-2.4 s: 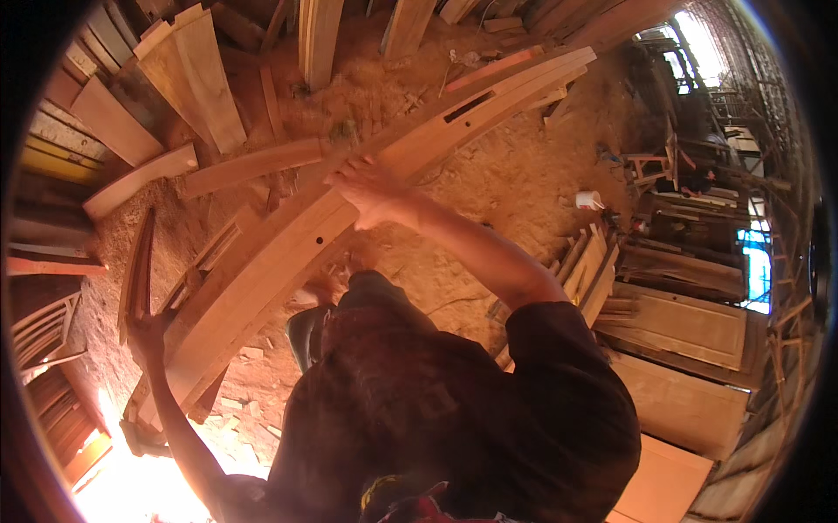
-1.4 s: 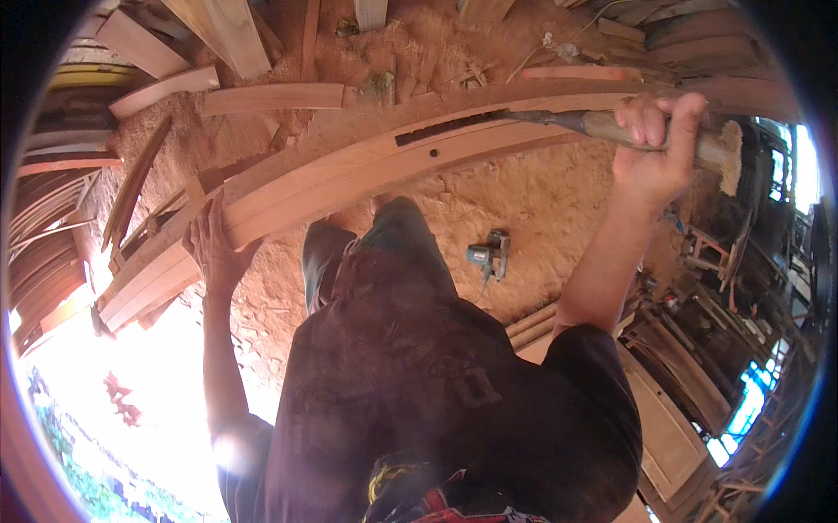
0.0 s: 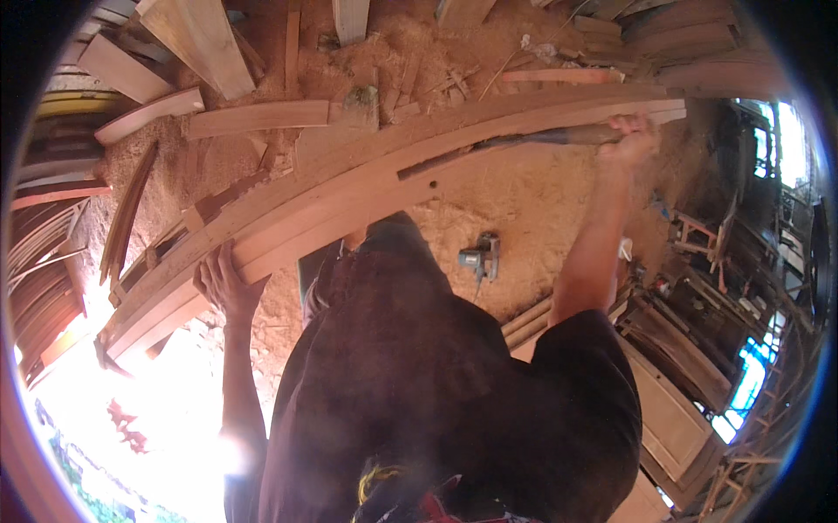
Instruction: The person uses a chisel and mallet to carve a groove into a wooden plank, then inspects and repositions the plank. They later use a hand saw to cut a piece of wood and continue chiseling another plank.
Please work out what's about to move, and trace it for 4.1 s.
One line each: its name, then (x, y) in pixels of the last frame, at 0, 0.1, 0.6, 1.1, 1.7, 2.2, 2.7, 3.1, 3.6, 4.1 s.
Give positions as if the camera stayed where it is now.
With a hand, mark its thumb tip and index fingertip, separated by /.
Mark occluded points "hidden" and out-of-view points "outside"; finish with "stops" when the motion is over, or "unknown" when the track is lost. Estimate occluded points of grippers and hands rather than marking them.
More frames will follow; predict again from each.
wood-handled chisel with frayed end: (570, 135) (560, 142) (568, 158) (591, 142) (555, 155) (474, 133) (352, 155) (284, 241) (587, 159) (586, 151)
left hand: (264, 262)/(227, 236) (265, 268)/(229, 240) (253, 267)/(217, 238) (260, 263)/(225, 235) (269, 257)/(231, 229) (270, 251)/(230, 222) (270, 246)/(229, 221) (266, 246)/(226, 221) (266, 252)/(230, 226) (259, 263)/(222, 235)
right hand: (648, 105)/(639, 117) (639, 111)/(630, 125) (587, 100)/(583, 119) (698, 104)/(689, 116) (677, 112)/(660, 127) (425, 80)/(461, 74) (290, 156)/(310, 145) (257, 228)/(263, 219) (631, 100)/(614, 135) (655, 143)/(628, 162)

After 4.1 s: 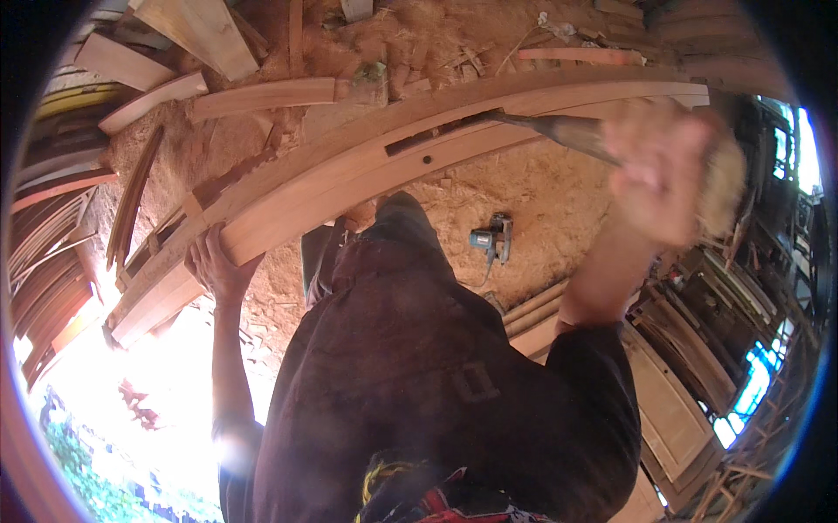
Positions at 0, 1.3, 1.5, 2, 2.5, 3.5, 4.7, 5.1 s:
wood-handled chisel with frayed end: (596, 137) (556, 104) (559, 106) (562, 104) (512, 109) (529, 126) (443, 112) (600, 122)
right hand: (679, 133)/(645, 154) (636, 74)/(619, 90) (636, 78)/(620, 93) (657, 71)/(643, 89) (601, 21)/(586, 62) (706, 48)/(673, 84) (313, 154)/(305, 107) (750, 111)/(729, 126)

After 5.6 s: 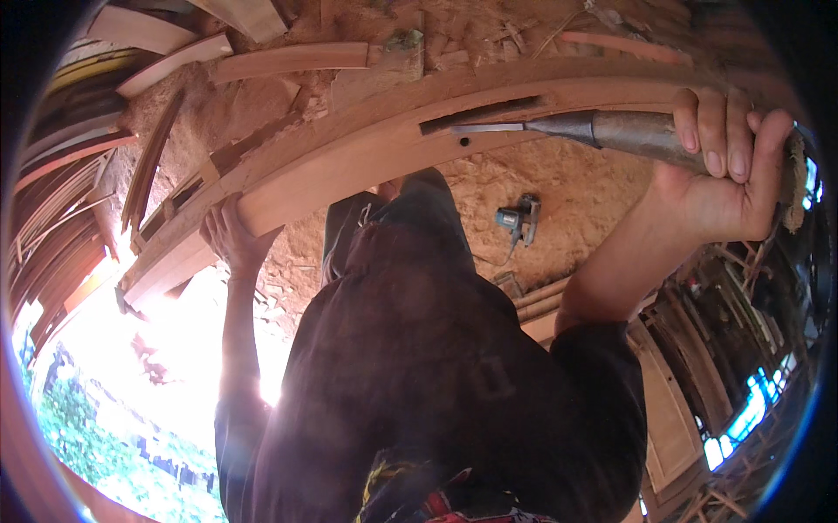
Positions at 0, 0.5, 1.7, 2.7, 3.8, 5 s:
wood-handled chisel with frayed end: (628, 132) (366, 173) (460, 101) (131, 196) (186, 193) (186, 193)
pair of long mortised wooden planks: (406, 145) (406, 145) (406, 145) (406, 145) (209, 232) (199, 222)
left hand: (277, 215)/(237, 190) (272, 208)/(237, 184) (290, 201)/(249, 176) (304, 181)/(283, 157) (206, 242)/(168, 224) (193, 247)/(167, 226)
right hand: (778, 131)/(761, 148) (335, 180)/(339, 177) (375, 104)/(411, 82) (135, 209)/(141, 192) (256, 228)/(207, 195) (243, 222)/(211, 188)

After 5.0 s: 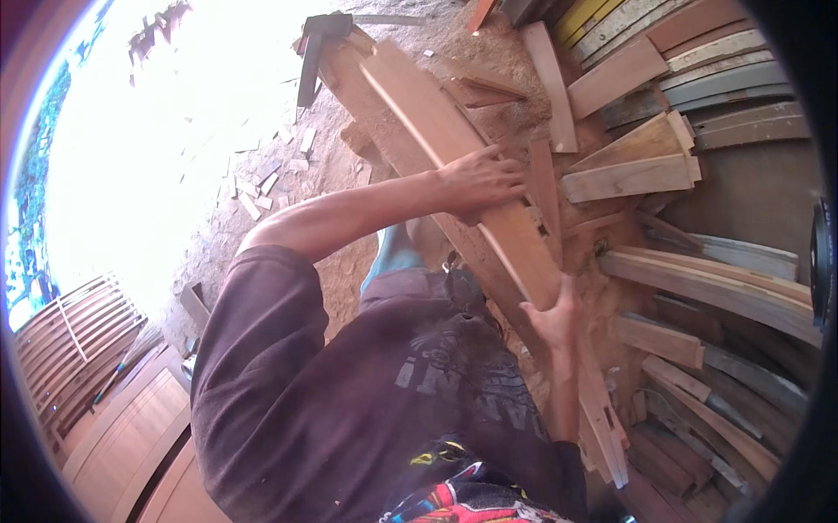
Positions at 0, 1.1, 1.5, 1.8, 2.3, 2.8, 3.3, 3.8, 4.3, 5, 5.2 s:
pair of long mortised wooden planks: (524, 255) (588, 392) (589, 403) (589, 403) (594, 409) (596, 413) (590, 417) (578, 404) (534, 427) (518, 419) (521, 419)
left hand: (471, 218)/(509, 197) (514, 309)/(563, 285) (564, 389)/(594, 375) (562, 385)/(589, 373) (568, 396)/(591, 384) (561, 391)/(588, 383) (564, 394)/(590, 383) (556, 408)/(566, 392) (507, 392)/(526, 377) (516, 438)/(511, 413) (495, 423)/(520, 410)
right hand: (525, 304)/(556, 275) (559, 388)/(581, 386) (497, 429)/(500, 433) (532, 420)/(541, 425) (591, 427)/(606, 420) (591, 434)/(606, 426) (580, 437)/(606, 425) (577, 425)/(604, 409) (539, 466)/(555, 432) (529, 432)/(510, 428) (531, 433)/(514, 427)

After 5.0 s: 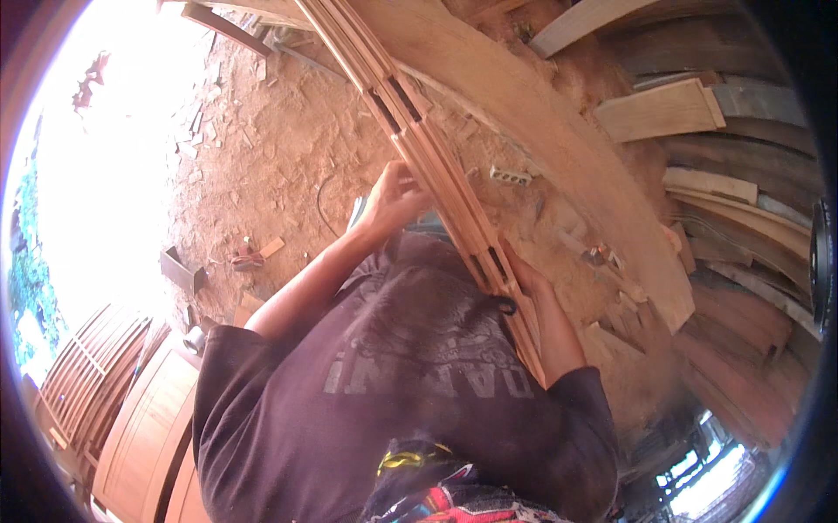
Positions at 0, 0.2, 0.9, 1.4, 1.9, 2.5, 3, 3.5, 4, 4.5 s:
pair of long mortised wooden planks: (439, 177) (438, 171) (498, 160) (533, 124) (528, 127) (501, 101) (427, 35) (374, 4) outside outside
left hand: (434, 195)/(416, 164) (391, 182)/(394, 123) (486, 159)/(511, 144) (515, 147)/(544, 118) (493, 141)/(517, 102) (483, 123)/(505, 82) (388, 72)/(380, 22) (238, 132)/(216, 130) outside (261, 3)/outside
right hand: (503, 233)/(483, 248) (505, 234)/(489, 244) (576, 213)/(564, 217) (592, 233)/(617, 189) (597, 239)/(610, 206) (588, 225)/(602, 191) (476, 76)/(510, 30) (375, 33)/outside (398, 44)/(420, 9) (386, 56)/(410, 20)

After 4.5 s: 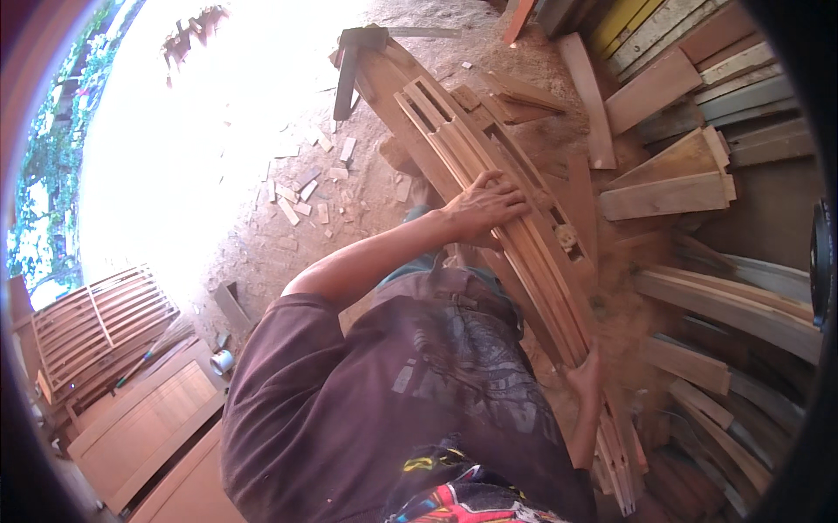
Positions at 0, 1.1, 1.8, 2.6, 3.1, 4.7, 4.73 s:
pair of long mortised wooden planks: (543, 281) (522, 257) (516, 260) (515, 274) (511, 274) (552, 352) (554, 351)
left hand: (498, 250)/(530, 210) (473, 212)/(501, 177) (463, 202)/(496, 177) (365, 110)/(357, 117) (368, 87)/(356, 70) (531, 310)/(522, 300) (531, 310)/(523, 300)
right hand: (559, 366)/(588, 337) (550, 335)/(577, 312) (546, 343)/(576, 323) (545, 334)/(578, 315) (540, 332)/(568, 314) (541, 280)/(538, 283) (538, 276)/(535, 279)

